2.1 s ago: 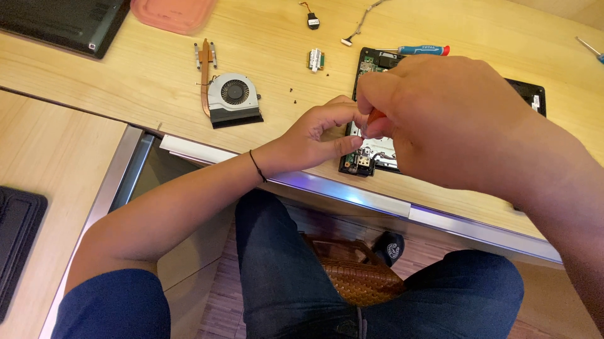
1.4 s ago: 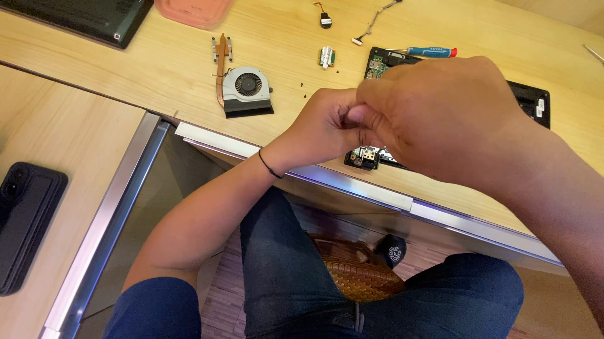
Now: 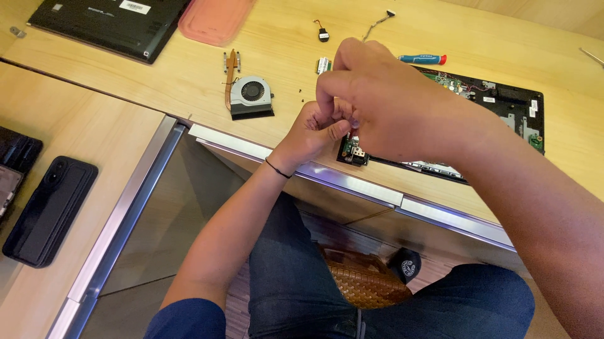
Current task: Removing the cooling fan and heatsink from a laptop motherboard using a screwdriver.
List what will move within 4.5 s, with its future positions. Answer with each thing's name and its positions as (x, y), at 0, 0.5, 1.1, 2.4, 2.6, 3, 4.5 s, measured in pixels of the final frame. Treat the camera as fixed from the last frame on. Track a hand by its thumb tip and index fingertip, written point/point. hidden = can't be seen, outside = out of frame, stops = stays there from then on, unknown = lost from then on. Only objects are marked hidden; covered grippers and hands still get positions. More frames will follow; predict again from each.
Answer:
red-handled screwdriver: (355, 122) (367, 90) (377, 89) (407, 76) (412, 74) (417, 67) (419, 65)
small green circuit board: (346, 151) (346, 151) (346, 151) (351, 148) (349, 149) (350, 147) (321, 113)
left hand: (350, 127)/(357, 119) (357, 124)/(365, 119) (368, 126)/(353, 121) (347, 155)/(357, 141) (345, 157)/(350, 141) (344, 156)/(354, 138) (316, 115)/(318, 103)
right hand: (359, 121)/(331, 120) (366, 98)/(350, 69) (362, 105)/(400, 38) (398, 75)/(445, 20) (405, 68)/(455, 16) (409, 65)/(460, 12) (414, 58)/(464, 9)

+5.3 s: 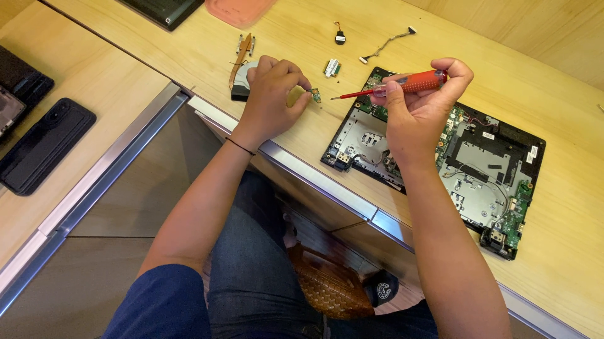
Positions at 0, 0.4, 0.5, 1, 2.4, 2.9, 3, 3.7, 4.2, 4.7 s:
red-handled screwdriver: (396, 86) (400, 85) (401, 86) (402, 85) (399, 87) (400, 86) (397, 86) (409, 86) outside (574, 124)
small green circuit board: (315, 95) (319, 100) (320, 100) (320, 104) (323, 102) (322, 101) (321, 101) (324, 88) stops
left hand: (311, 96)/(308, 91) (311, 100)/(307, 99) (311, 101)/(307, 99) (303, 101)/(307, 107) (316, 110)/(321, 106) (316, 110)/(325, 90) (314, 109)/(325, 87) (319, 94)/(325, 78) (308, 86)/(321, 80) (425, 16)/(440, 17)
right hand: (393, 83)/(430, 70) (399, 79)/(437, 66) (399, 79)/(438, 66) (397, 81)/(435, 65) (395, 82)/(432, 63) (394, 82)/(431, 63) (393, 80)/(430, 61) (408, 77)/(448, 60) outside (588, 110)/outside

